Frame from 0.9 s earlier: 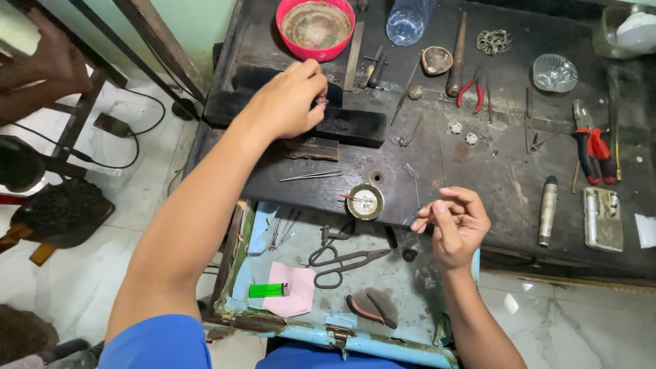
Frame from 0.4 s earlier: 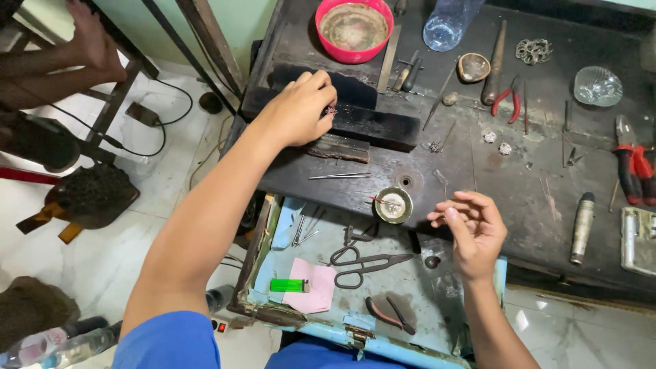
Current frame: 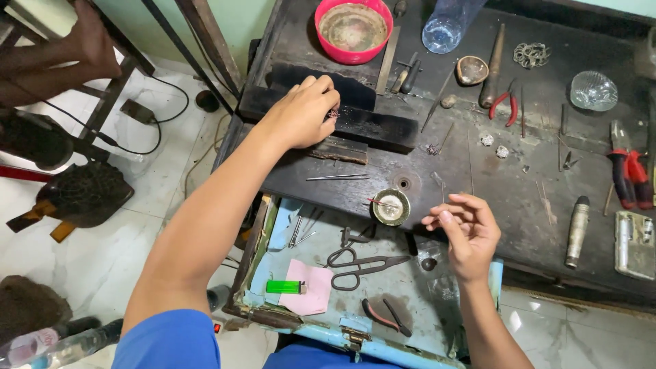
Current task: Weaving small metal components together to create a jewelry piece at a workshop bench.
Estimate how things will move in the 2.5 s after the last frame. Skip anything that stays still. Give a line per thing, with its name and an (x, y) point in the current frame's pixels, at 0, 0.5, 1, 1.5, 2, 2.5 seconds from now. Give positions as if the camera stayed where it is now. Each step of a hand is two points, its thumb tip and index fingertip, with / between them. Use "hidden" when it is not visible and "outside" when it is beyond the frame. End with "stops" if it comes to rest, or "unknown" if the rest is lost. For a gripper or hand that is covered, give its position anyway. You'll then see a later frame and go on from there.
small coppery metal jewelry piece: (333, 113) (334, 113) (335, 113) (308, 92) (269, 97) (311, 106)
long black rectangular block: (330, 121) (330, 121) (330, 121) (330, 121) (330, 121) (348, 125)
left hand: (331, 125)/(329, 114) (332, 123)/(330, 114) (331, 123)/(332, 110) (304, 97)/(305, 94) (266, 106)/(266, 92) (307, 118)/(309, 103)
right hand: (445, 213)/(453, 197) (443, 213)/(451, 197) (427, 223)/(433, 208) (412, 229)/(416, 215) (399, 164)/(423, 137) (429, 181)/(457, 152)

